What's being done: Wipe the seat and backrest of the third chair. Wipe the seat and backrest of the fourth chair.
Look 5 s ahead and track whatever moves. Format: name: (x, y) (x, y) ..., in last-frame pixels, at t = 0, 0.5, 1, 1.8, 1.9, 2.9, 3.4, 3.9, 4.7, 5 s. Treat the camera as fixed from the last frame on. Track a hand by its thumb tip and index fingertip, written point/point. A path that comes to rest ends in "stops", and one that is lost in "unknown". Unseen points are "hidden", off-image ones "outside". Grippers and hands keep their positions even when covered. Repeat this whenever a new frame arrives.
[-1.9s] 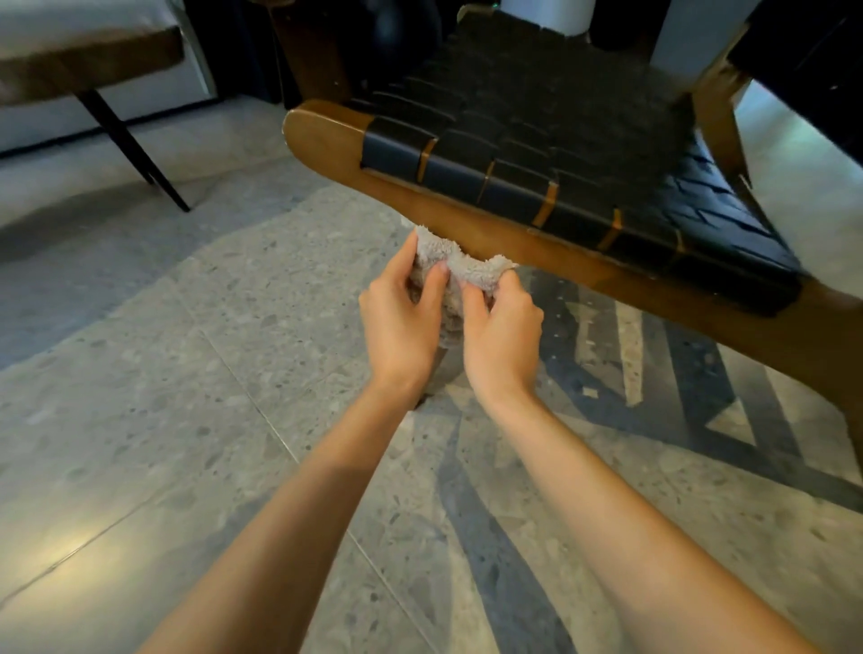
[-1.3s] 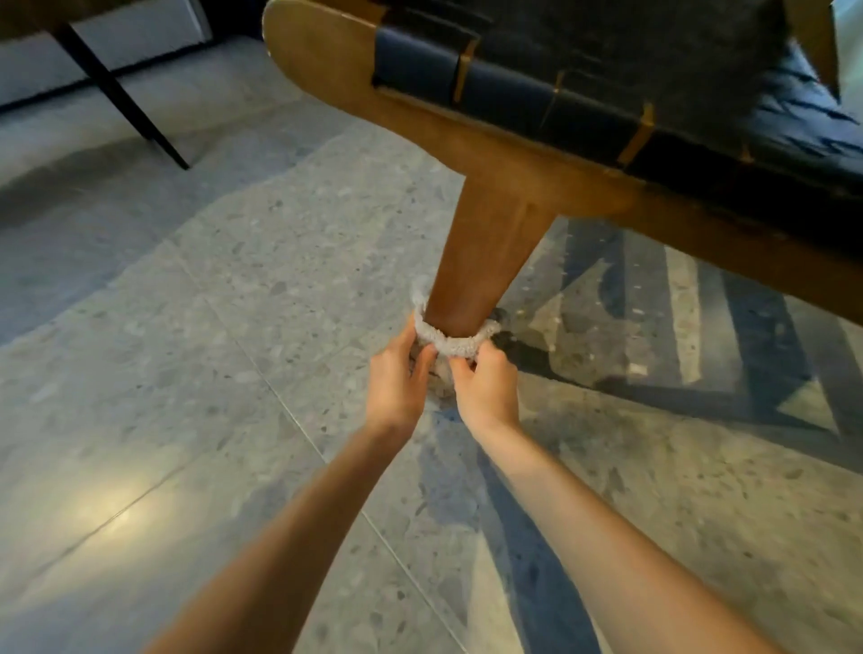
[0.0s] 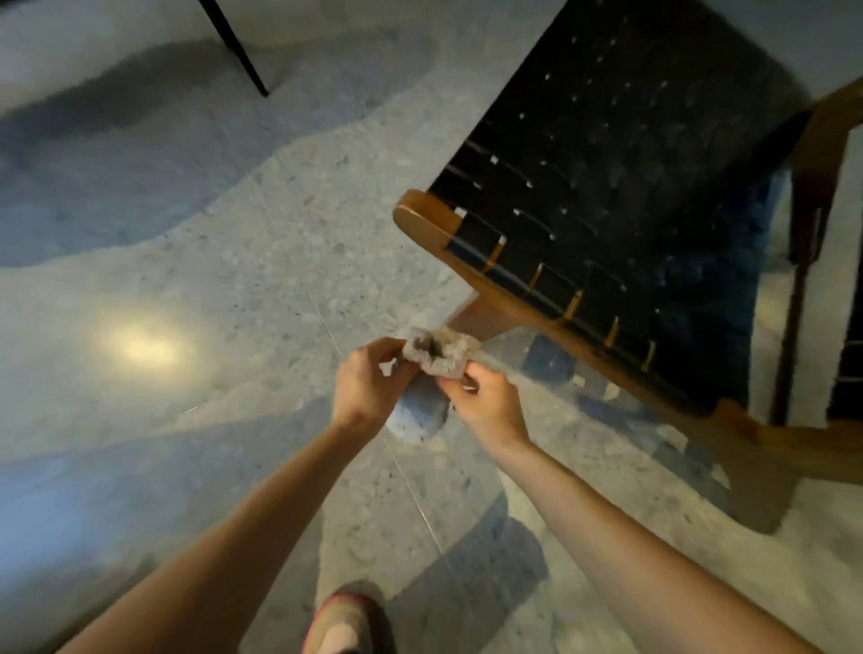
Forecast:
light grey cleaning cloth: (431, 376) hidden hidden hidden hidden hidden hidden outside outside outside

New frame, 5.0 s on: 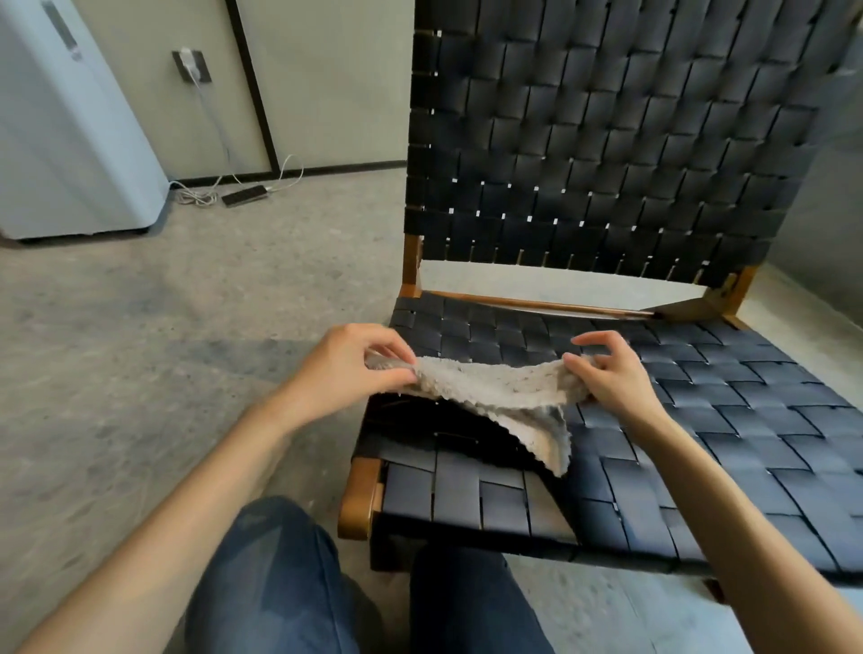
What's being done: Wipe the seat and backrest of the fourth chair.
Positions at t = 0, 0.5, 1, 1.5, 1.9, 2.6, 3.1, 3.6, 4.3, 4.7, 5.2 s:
light grey cleaning cloth: (492, 396) (470, 399) (466, 408) (529, 397) (514, 413) (455, 340) (438, 301) (426, 367) (516, 469) (488, 369) (474, 311)
left hand: (420, 377)/(421, 369) (385, 335)/(395, 328) (383, 370)/(386, 401) (444, 395)/(455, 382) (423, 389)/(429, 368) (389, 336)/(382, 316) (387, 320)/(385, 315) (357, 360)/(363, 348) (424, 367)/(423, 339) (419, 348)/(419, 322) (438, 325)/(430, 302)
right hand: (563, 355)/(571, 342) (572, 356)/(570, 357) (528, 407)/(566, 431) (597, 359)/(614, 341) (481, 372)/(487, 371) (419, 340)/(420, 315) (413, 296)/(412, 280) (404, 368)/(386, 347) (487, 487)/(458, 440) (456, 368)/(447, 339) (446, 306)/(448, 291)

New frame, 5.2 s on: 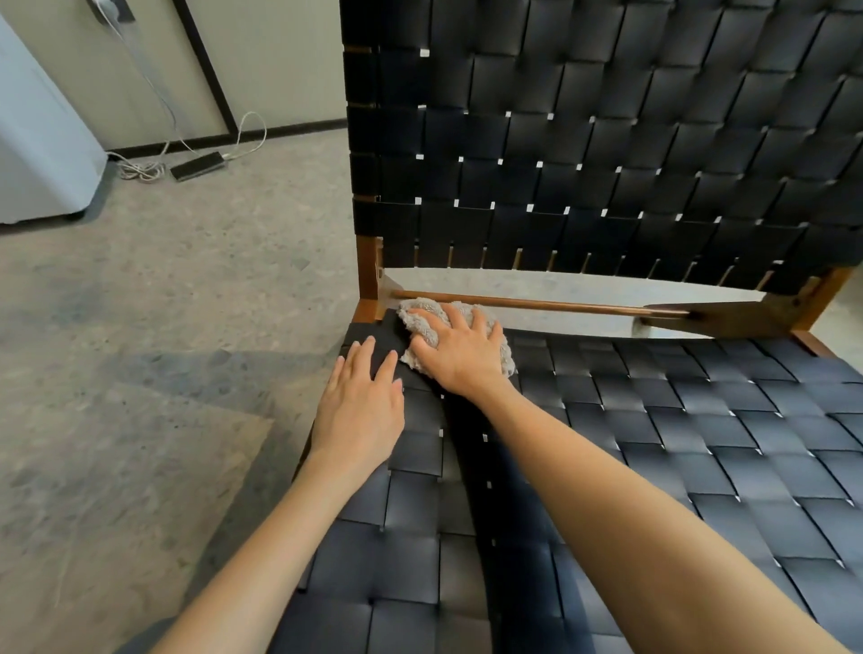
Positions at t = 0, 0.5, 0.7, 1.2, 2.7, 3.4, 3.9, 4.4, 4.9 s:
light grey cleaning cloth: (454, 337) (499, 399) (516, 514) outside (622, 440) outside (665, 405) (678, 352) (774, 500)
left hand: (398, 374)/(390, 337) (400, 388)/(398, 350) (409, 411)/(404, 370) (462, 457)/(455, 412) (520, 414)/(508, 375) (604, 482)/(593, 435) (598, 428)/(588, 389) (608, 400)/(598, 360) (632, 429)/(622, 391)
right hand: (415, 334)/(421, 308) (465, 406)/(449, 371) (476, 534)/(445, 472) outside/(560, 617) (583, 451)/(565, 403) outside/(731, 591) (624, 404)/(617, 364) (637, 345)/(643, 321) (718, 509)/(697, 454)

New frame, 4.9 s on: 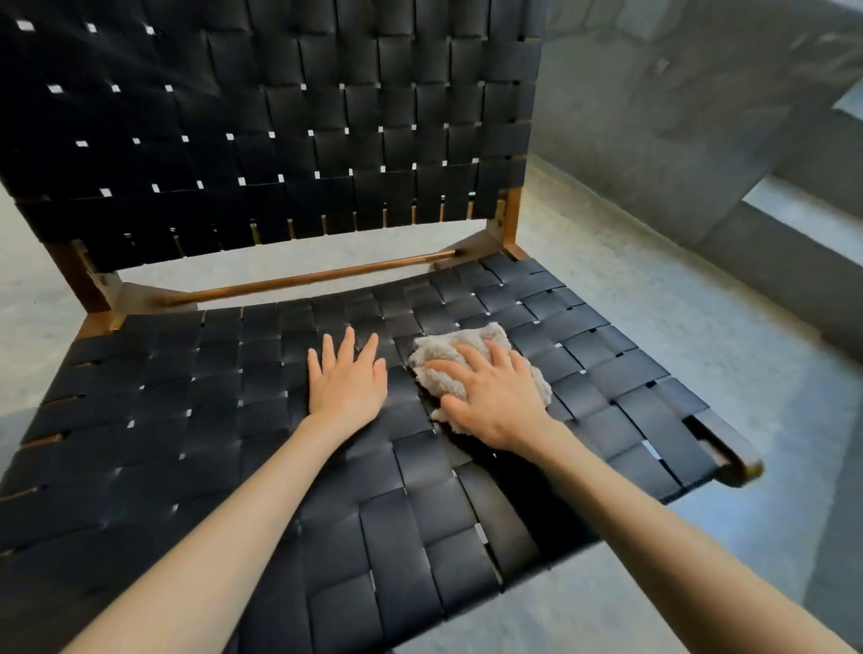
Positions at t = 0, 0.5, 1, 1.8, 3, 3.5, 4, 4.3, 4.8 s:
light grey cleaning cloth: (475, 372) (609, 457) (507, 334) (515, 281) (645, 383) (605, 372) (471, 395) (549, 335) (421, 349)
left hand: (378, 356)/(371, 327) (451, 391)/(441, 357) (452, 359)/(438, 327) (452, 337)/(439, 306) (437, 416)/(432, 382) (418, 411)/(413, 373) (384, 397)/(384, 358) (386, 386)/(382, 351) (352, 357)/(342, 324)
right hand: (440, 394)/(425, 358) (564, 471)/(553, 413) (466, 340)/(464, 308) (480, 287)/(485, 264) (605, 385)/(610, 347) (555, 387)/(552, 348) (428, 418)/(405, 384) (501, 347)/(503, 323) (376, 374)/(357, 342)

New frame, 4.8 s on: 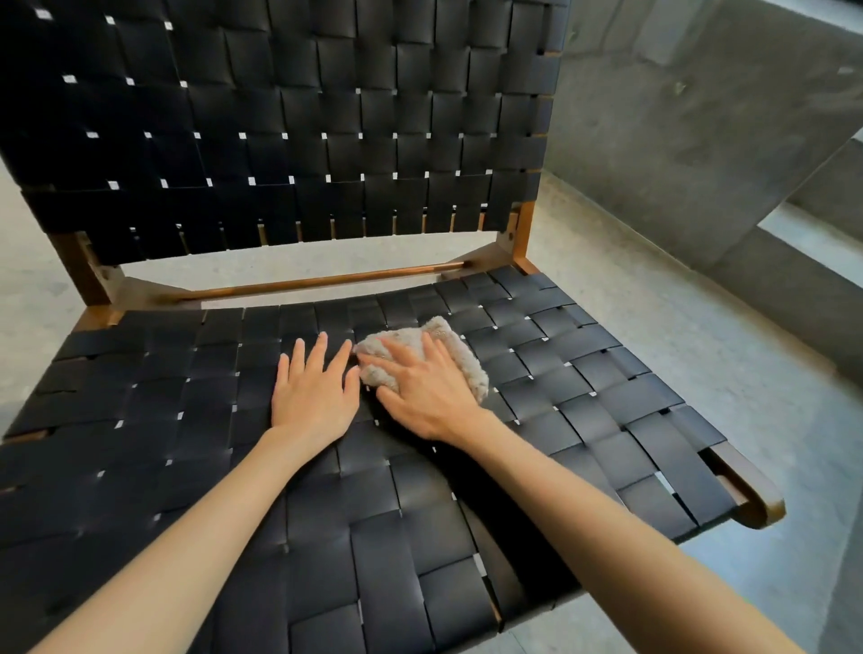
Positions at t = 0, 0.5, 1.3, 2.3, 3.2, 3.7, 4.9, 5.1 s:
light grey cleaning cloth: (425, 361) (528, 287) (248, 325) (124, 353) (149, 410) (353, 406) (387, 453) (167, 520)
left hand: (353, 365)/(344, 331) (364, 339)/(355, 309) (190, 376)/(164, 338) (68, 451)/(4, 411) (20, 507)/outside (8, 536)/outside outside outside
right hand: (377, 384)/(358, 350) (487, 288)/(495, 259) (203, 327)/(211, 300) (60, 362)/(67, 334) (86, 426)/(90, 386) (305, 417)/(324, 374) (332, 461)/(332, 418) (82, 555)/(78, 495)

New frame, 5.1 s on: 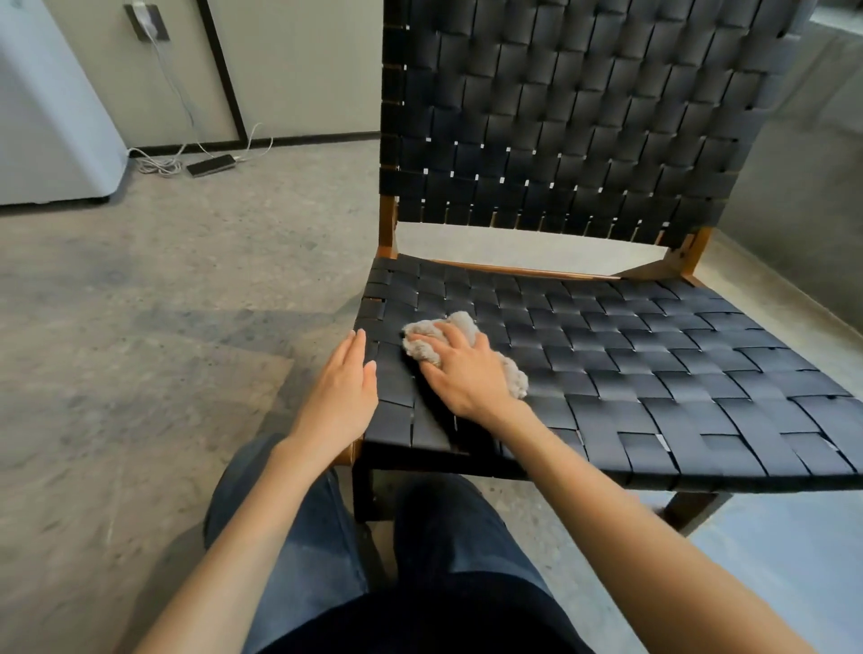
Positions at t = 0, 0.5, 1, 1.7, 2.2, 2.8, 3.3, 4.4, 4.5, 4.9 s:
light grey cleaning cloth: (460, 356) (521, 377) (436, 383) (643, 398) (565, 360) (546, 339) (516, 343) (411, 428) (436, 431) (614, 457)
left hand: (371, 359)/(358, 323) (348, 381)/(339, 347) (342, 383)/(342, 354) (494, 396)/(487, 357) (496, 380)/(491, 360) (487, 372)/(492, 353) (452, 378)/(457, 365) (329, 470)/(326, 412) (346, 466)/(346, 408) (533, 467)/(527, 414)
right hand: (423, 357)/(414, 330) (491, 386)/(483, 356) (395, 395)/(378, 362) (619, 412)/(611, 387) (526, 362)/(514, 342) (510, 337)/(503, 318) (493, 336)/(480, 322) (358, 462)/(349, 410) (385, 461)/(378, 410) (564, 481)/(562, 429)

